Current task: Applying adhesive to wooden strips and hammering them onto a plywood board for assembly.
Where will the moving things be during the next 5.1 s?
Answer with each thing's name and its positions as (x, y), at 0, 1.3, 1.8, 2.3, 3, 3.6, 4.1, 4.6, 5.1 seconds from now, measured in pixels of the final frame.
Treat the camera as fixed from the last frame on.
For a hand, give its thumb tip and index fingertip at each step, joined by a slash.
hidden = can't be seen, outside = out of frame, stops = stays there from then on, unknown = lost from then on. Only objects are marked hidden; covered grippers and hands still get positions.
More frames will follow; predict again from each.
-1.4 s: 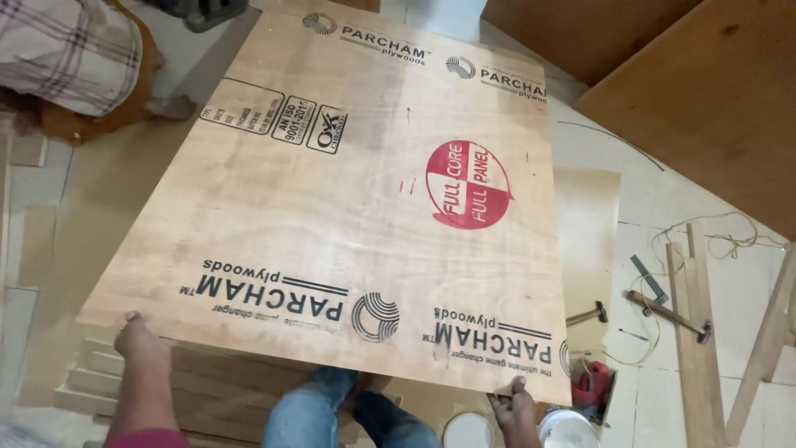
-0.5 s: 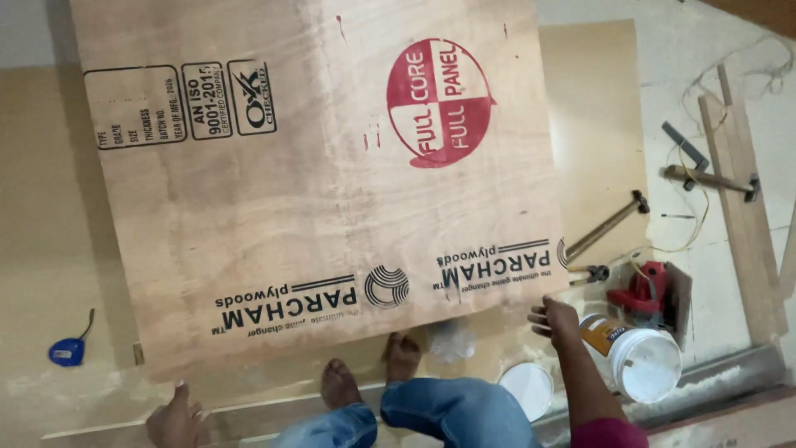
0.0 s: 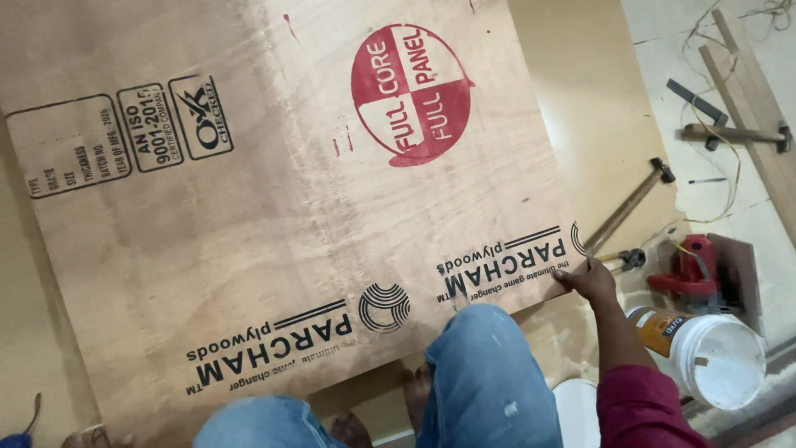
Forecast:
wooden strip with blue print: hidden outside outside outside outside (723, 382) (713, 356) (795, 384) outside
wooden glue spreader stick: hidden hidden hidden hidden hidden (686, 386) (685, 426) (668, 372) (675, 419)
left hand: (104, 393)/(78, 400) outside outside outside (367, 356)/(307, 314) (516, 305)/(496, 267) (516, 306)/(500, 262) (551, 313)/(541, 271) (594, 320)/(577, 282)

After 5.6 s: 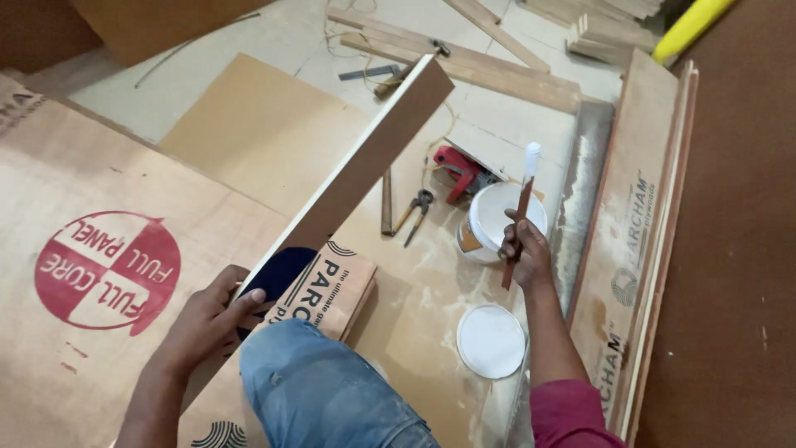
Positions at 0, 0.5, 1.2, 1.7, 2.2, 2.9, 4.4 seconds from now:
wooden strip with blue print: (284, 271) (257, 278) (249, 271) (242, 277) (238, 271) (245, 260) (378, 169)
wooden glue spreader stick: (520, 214) (459, 137) (395, 193) (326, 262) (336, 243) (360, 209) (538, 253)
left hand: (260, 290)/(257, 289) (243, 292)/(250, 275) (245, 276)/(255, 266) (185, 244)/(255, 253) (176, 237)/(259, 240) (192, 232)/(262, 232) (306, 290)/(327, 274)
right hand: (522, 223)/(508, 215) (478, 175)/(477, 143) (432, 234)/(414, 205) (376, 285)/(344, 265) (385, 272)/(353, 254) (335, 248)/(337, 235) (526, 246)/(526, 249)

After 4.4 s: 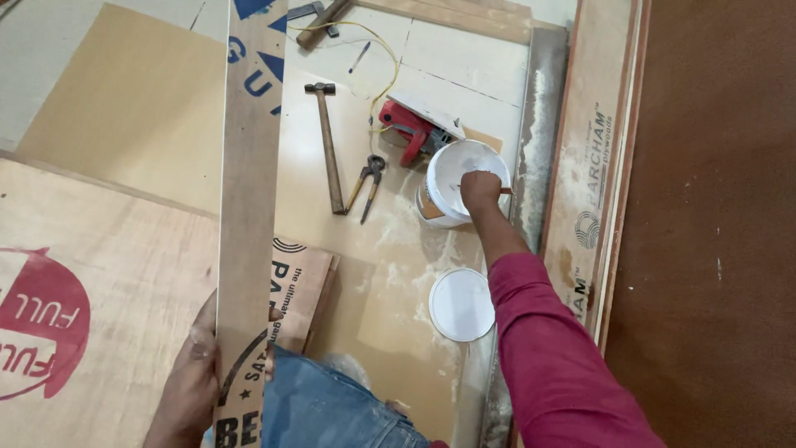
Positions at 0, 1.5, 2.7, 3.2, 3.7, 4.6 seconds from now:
wooden strip with blue print: (251, 149) (96, 63) (14, 89) (21, 161) (24, 205) (60, 213)
wooden glue spreader stick: (483, 189) (193, 13) (223, 286) (251, 348) (245, 352) (491, 185)
left hand: (199, 318)/(237, 281) (118, 338)/(180, 248) (70, 362)/(149, 251) (19, 376)/(129, 235) outside/(93, 226) (47, 327)/(121, 245)
right hand: (469, 184)/(469, 187) (255, 93)/(231, 36) (275, 313)/(244, 296) (300, 365)/(269, 356) (299, 370)/(264, 358) (481, 182)/(480, 185)

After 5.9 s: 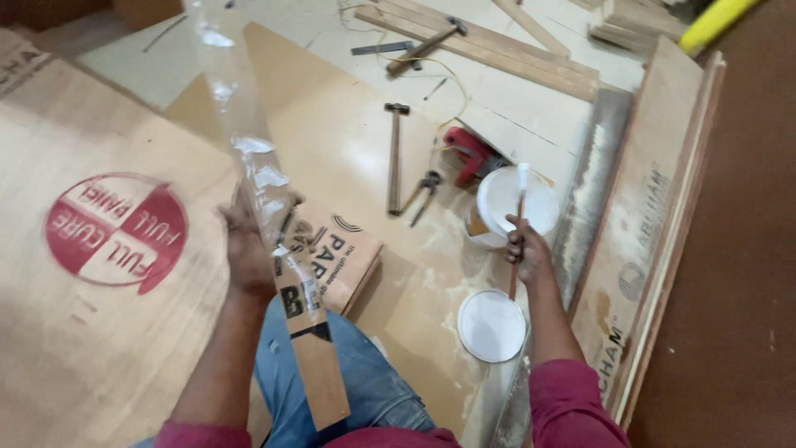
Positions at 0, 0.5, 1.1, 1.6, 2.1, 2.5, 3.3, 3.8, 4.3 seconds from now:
wooden strip with blue print: (249, 137) (256, 122) (229, 138) (240, 154) (131, 207) (104, 243) (130, 433) (181, 433) (198, 428)
wooden glue spreader stick: (519, 230) (343, 231) (357, 299) (376, 335) (545, 207) hidden hidden hidden hidden
left hand: (214, 210)/(264, 173) (189, 174)/(250, 125) (145, 148)/(211, 102) (152, 135)/(221, 106) (98, 176)/(106, 148) (75, 326)/(30, 293) outside outside outside
right hand: (522, 224)/(507, 221) (372, 266)/(353, 243) (384, 316)/(352, 309) (406, 337)/(374, 338) (525, 201)/(525, 189) (409, 156)/(411, 121) (233, 319)/(193, 309) (261, 347)/(223, 339) (271, 344)/(230, 338)

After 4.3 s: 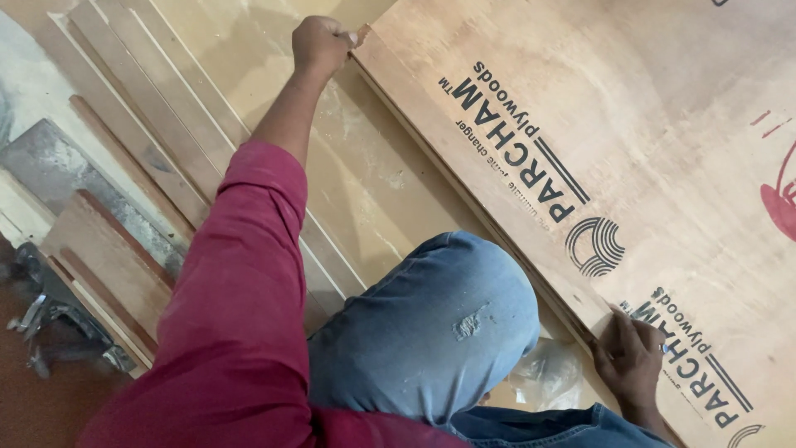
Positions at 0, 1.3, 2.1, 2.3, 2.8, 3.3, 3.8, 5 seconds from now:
wooden strip with blue print: (522, 243) (472, 248) stops
clear plastic bag of nails: (547, 373) (547, 373) (565, 386) (565, 385) (555, 379) (545, 372) (558, 394) (561, 375)
left hand: (355, 36)/(345, 43) (559, 160)/(564, 147) (570, 393)/(587, 390) (573, 390)/(588, 389) (566, 400)/(593, 390) (555, 381)/(566, 395) (601, 407)/(609, 407) (653, 247)/(653, 245)
right hand: (593, 343)/(617, 310) (538, 407)/(565, 400) (545, 415)/(554, 404) (544, 413)/(554, 396) (551, 388)/(557, 389) (525, 377)/(528, 377) (558, 416)/(563, 412) (707, 437)/(716, 442)

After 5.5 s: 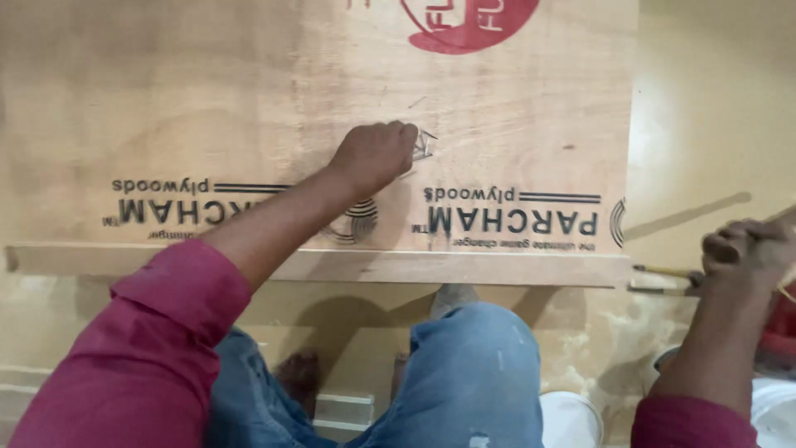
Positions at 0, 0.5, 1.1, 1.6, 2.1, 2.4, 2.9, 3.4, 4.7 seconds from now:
wooden-handled hammer: (774, 228) (517, 256) (41, 364) (116, 323) outside outside outside outside outside
single small nail: hidden (35, 205) outside (16, 298) (11, 301) (8, 308) (14, 313) (3, 314) (15, 290)
left hand: (398, 144)/(395, 138) (47, 199)/(31, 181) outside (21, 298)/(10, 296) (11, 306)/(1, 303) (9, 310)/outside (10, 315)/(1, 310) (3, 315)/outside (34, 306)/(5, 288)
right hand: (761, 222)/(755, 225) (478, 171)/(494, 184) (207, 317)/(242, 301) (259, 295)/(262, 265) (116, 348)/(98, 303) (31, 359)/outside (12, 372)/outside outside (168, 313)/(178, 286)

